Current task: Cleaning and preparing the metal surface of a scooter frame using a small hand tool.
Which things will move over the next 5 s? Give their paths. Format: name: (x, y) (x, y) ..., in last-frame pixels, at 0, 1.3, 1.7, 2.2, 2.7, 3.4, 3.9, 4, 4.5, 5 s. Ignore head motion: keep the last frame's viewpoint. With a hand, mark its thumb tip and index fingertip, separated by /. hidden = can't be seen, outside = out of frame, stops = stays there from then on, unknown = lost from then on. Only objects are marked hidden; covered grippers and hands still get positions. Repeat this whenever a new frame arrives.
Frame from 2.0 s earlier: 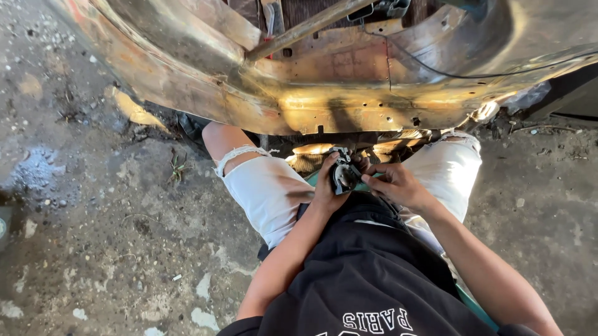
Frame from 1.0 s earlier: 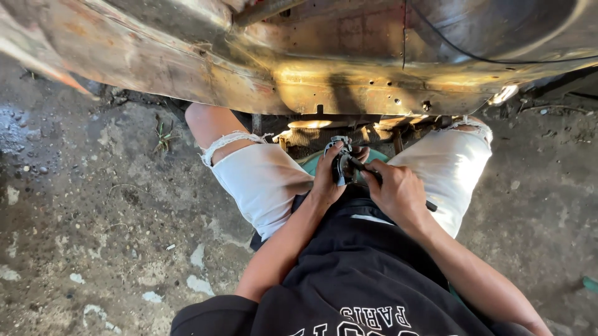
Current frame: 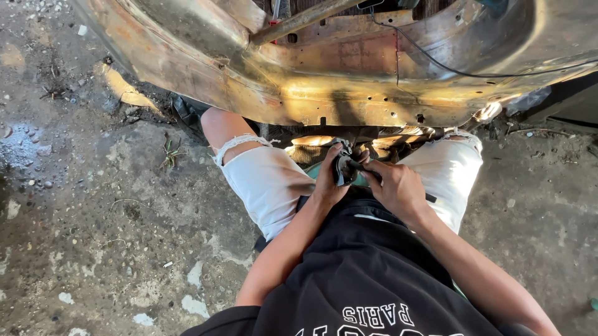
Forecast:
thin dark metal scraper tool: (373, 173) (372, 171) (368, 175) (360, 174) (353, 173) (361, 167) (392, 163) (391, 157) (394, 165) (394, 161)
right hand: (370, 173)/(368, 171) (362, 172)/(363, 168) (360, 174)/(360, 172) (360, 174)/(360, 170) (357, 175)/(359, 174) (358, 168)/(357, 163) (362, 167)/(360, 166) (362, 164)/(359, 165) (362, 170)/(362, 167) (360, 165)/(361, 164)

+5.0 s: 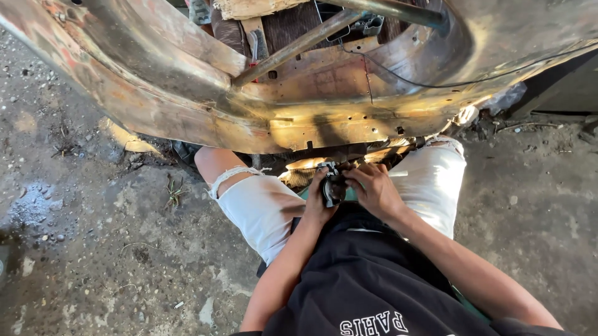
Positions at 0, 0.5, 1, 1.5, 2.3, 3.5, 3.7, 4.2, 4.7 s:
left hand: (325, 163)/(342, 162) (327, 166)/(343, 163) (327, 164)/(344, 167) (328, 158)/(341, 171) (324, 161)/(344, 165) (322, 161)/(342, 163) (323, 158)/(334, 177) (323, 161)/(347, 165) (323, 161)/(345, 164)

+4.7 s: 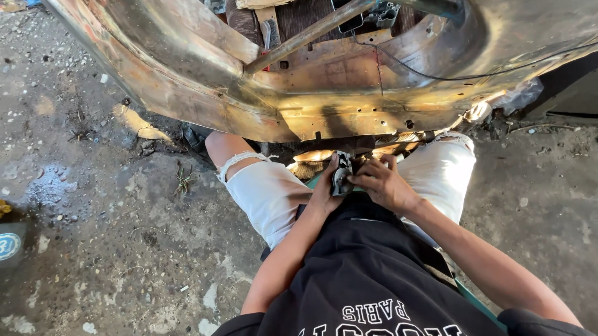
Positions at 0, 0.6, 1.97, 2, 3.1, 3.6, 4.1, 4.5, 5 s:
thin dark metal scraper tool: (383, 165) (368, 177) (366, 190) (367, 190) (368, 180) (365, 186) (368, 185) (364, 194) (364, 198)
right hand: (358, 181)/(355, 183) (360, 184)/(359, 181) (359, 189)/(357, 187) (360, 188)/(359, 186) (359, 187)/(357, 181) (359, 189)/(357, 185) (363, 190)/(360, 185) (359, 196)/(355, 191) (359, 197)/(355, 193)

